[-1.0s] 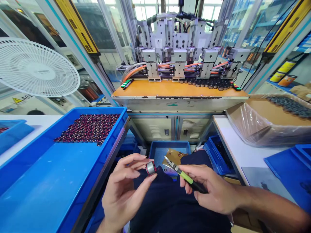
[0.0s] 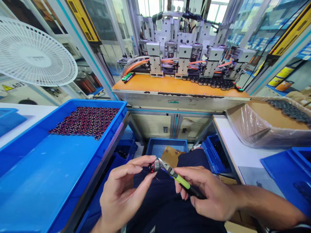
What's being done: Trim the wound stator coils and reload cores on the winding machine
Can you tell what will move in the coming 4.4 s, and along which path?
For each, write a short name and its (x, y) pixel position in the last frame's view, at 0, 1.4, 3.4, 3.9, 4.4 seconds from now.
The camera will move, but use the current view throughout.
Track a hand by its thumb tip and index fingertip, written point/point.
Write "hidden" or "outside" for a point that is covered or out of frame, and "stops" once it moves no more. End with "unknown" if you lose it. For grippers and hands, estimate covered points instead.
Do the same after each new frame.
green and black cutting pliers: (179, 179) (178, 172) (160, 79) (160, 79) hidden
left hand: (151, 177)/(140, 172) (148, 176)/(144, 165) unknown
right hand: (191, 204)/(167, 171) (187, 197)/(167, 169) (271, 129)/(269, 123) (306, 182)/(307, 182) outside/(304, 179)

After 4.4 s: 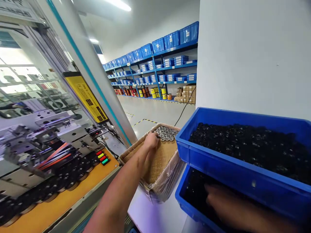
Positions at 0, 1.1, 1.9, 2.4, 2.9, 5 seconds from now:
left hand: (161, 138)/(160, 134) outside outside outside outside outside
right hand: (218, 205)/(208, 206) (214, 208)/(212, 217) outside outside outside (276, 174)/(232, 152)

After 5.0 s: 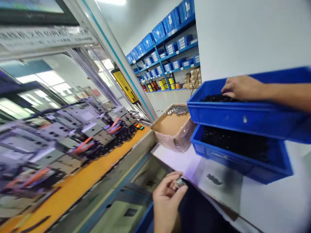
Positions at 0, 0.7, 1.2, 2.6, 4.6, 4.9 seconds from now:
silver stator core: (180, 183) (188, 173) (187, 178) (191, 177) hidden hidden
black plastic end cap: (182, 181) (186, 175) (185, 178) hidden hidden hidden
left hand: (187, 184)/(181, 176) (195, 177)/(186, 165) (197, 183)/(186, 168) (195, 179)/(189, 172) (122, 143)/(119, 146) (161, 122)/(158, 120)
right hand: (231, 82)/(221, 93) (194, 174)/(194, 174) (194, 179)/(190, 173) (196, 176)/(191, 175) (205, 146)/(198, 148) (214, 145)/(212, 147)

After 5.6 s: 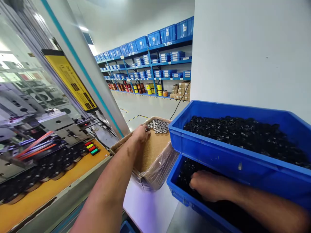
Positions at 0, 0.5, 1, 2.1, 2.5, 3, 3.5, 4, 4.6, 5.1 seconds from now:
silver stator core: (147, 128) (150, 147) (150, 157) outside outside outside outside outside outside outside
left hand: (150, 131)/(149, 128) (152, 149)/(150, 144) (155, 154)/(153, 148) outside outside outside outside outside outside outside
right hand: (206, 191)/(199, 196) (203, 189)/(197, 191) (192, 192)/(192, 184) outside outside outside outside unknown

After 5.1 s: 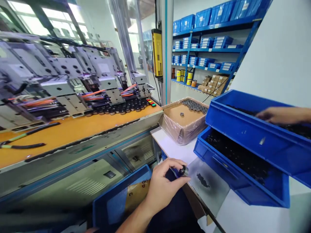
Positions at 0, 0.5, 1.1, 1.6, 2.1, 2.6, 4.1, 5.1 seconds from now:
silver stator core: (185, 171) (179, 167) (184, 168) (185, 171) (191, 174) (191, 170) hidden hidden
black plastic end cap: (182, 171) (176, 168) (181, 169) hidden hidden hidden hidden hidden
silver stator core: (182, 115) (182, 115) (182, 115) (182, 115) (182, 115) (182, 115) (182, 115) (185, 126)
left hand: (190, 176)/(184, 169) (184, 173)/(181, 163) (189, 175)/(186, 161) (192, 179)/(188, 162) (188, 176)/(193, 169) (183, 167)/(188, 157) (120, 112)/(119, 109) (188, 126)/(188, 124)

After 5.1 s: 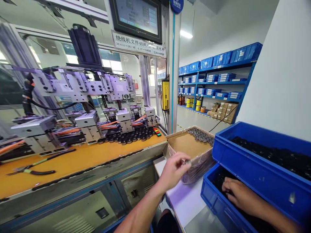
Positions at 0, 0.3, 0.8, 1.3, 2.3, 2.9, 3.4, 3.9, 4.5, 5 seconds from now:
silver stator core: (188, 162) (164, 219) outside outside outside outside outside outside outside outside
black plastic end cap: hidden hidden hidden hidden hidden hidden hidden (203, 185) outside outside
left hand: (190, 165)/(190, 161) (167, 228)/(169, 211) outside outside outside outside/(144, 221) outside outside/(164, 225) outside/(182, 231) outside/(179, 232)
right hand: (230, 194)/(227, 198) (220, 178)/(216, 179) outside outside outside (196, 213)/(195, 213) unknown

